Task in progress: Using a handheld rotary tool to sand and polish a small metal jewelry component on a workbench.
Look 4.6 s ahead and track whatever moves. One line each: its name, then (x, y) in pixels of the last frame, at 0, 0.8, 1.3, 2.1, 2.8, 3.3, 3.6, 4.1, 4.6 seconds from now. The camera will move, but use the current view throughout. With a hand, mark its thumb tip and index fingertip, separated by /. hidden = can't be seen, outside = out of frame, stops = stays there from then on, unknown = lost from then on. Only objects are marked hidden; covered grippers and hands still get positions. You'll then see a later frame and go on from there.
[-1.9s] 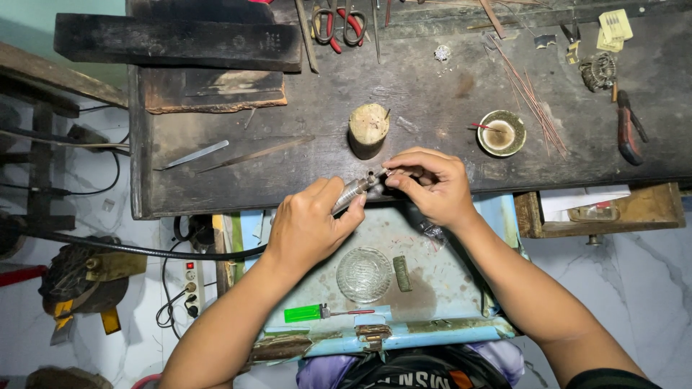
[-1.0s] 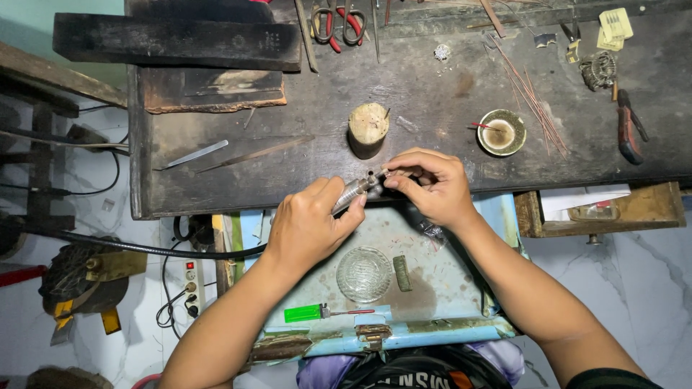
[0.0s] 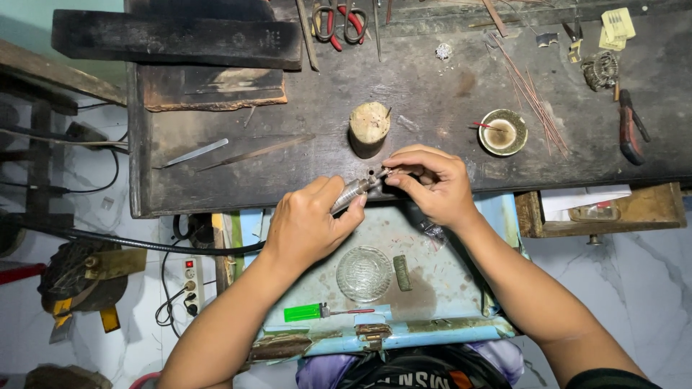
silver rotary tool handpiece: (350, 192) (352, 193) (349, 191) (342, 186) (384, 180) (402, 166) (395, 172) stops
small metal jewelry piece: (387, 171) (388, 173) (387, 167) (389, 168) (386, 187) (404, 171) stops
left hand: (363, 200)/(338, 205) (363, 202)/(339, 206) (360, 198)/(336, 205) (354, 192)/(333, 196) (380, 196)/(366, 174) (262, 201)/(290, 150) (180, 329)/outside outside outside
right hand: (386, 176)/(388, 164) (385, 175)/(386, 167) (388, 173)/(387, 158) (388, 171)/(387, 157) (386, 191)/(385, 175) (404, 175)/(403, 163) (404, 175)/(404, 164) stops

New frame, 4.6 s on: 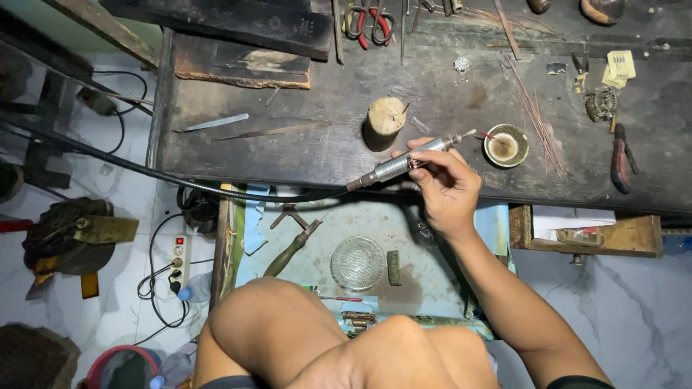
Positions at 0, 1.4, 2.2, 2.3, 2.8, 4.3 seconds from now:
silver rotary tool handpiece: (402, 163) (422, 148) (370, 149) (368, 162) (376, 177) (364, 176)
small metal jewelry piece: (415, 163) hidden (437, 155) (433, 159) (423, 159) (416, 159)
left hand: (365, 308)/(460, 378) (410, 210)/(409, 233) (369, 168)/(368, 137) (369, 175)/(368, 151) (376, 189)/(373, 167) (368, 188)/(358, 175)
right hand: (408, 166)/(410, 155) (413, 170)/(415, 159) (439, 161)/(442, 146) (434, 161)/(440, 145) (428, 165)/(436, 153) (422, 166)/(438, 142)

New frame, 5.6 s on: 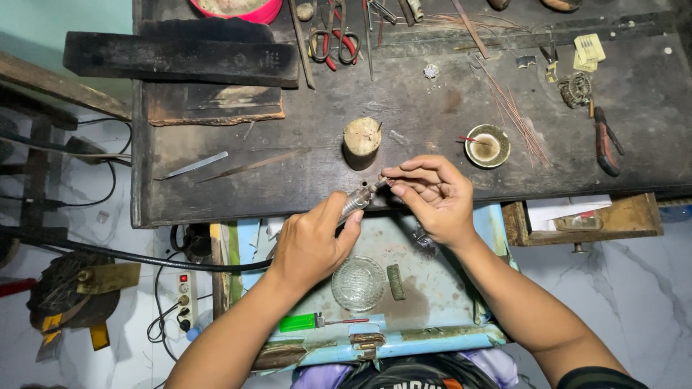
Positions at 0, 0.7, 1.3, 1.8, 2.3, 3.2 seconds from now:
small metal jewelry piece: (389, 182) (388, 181) (387, 180) (416, 153) (403, 162) (387, 178)
right hand: (395, 187)/(404, 165) (393, 187)/(402, 165) (392, 186)/(401, 164) (417, 160)/(426, 139) (403, 168)/(400, 147) (388, 186)/(389, 163)

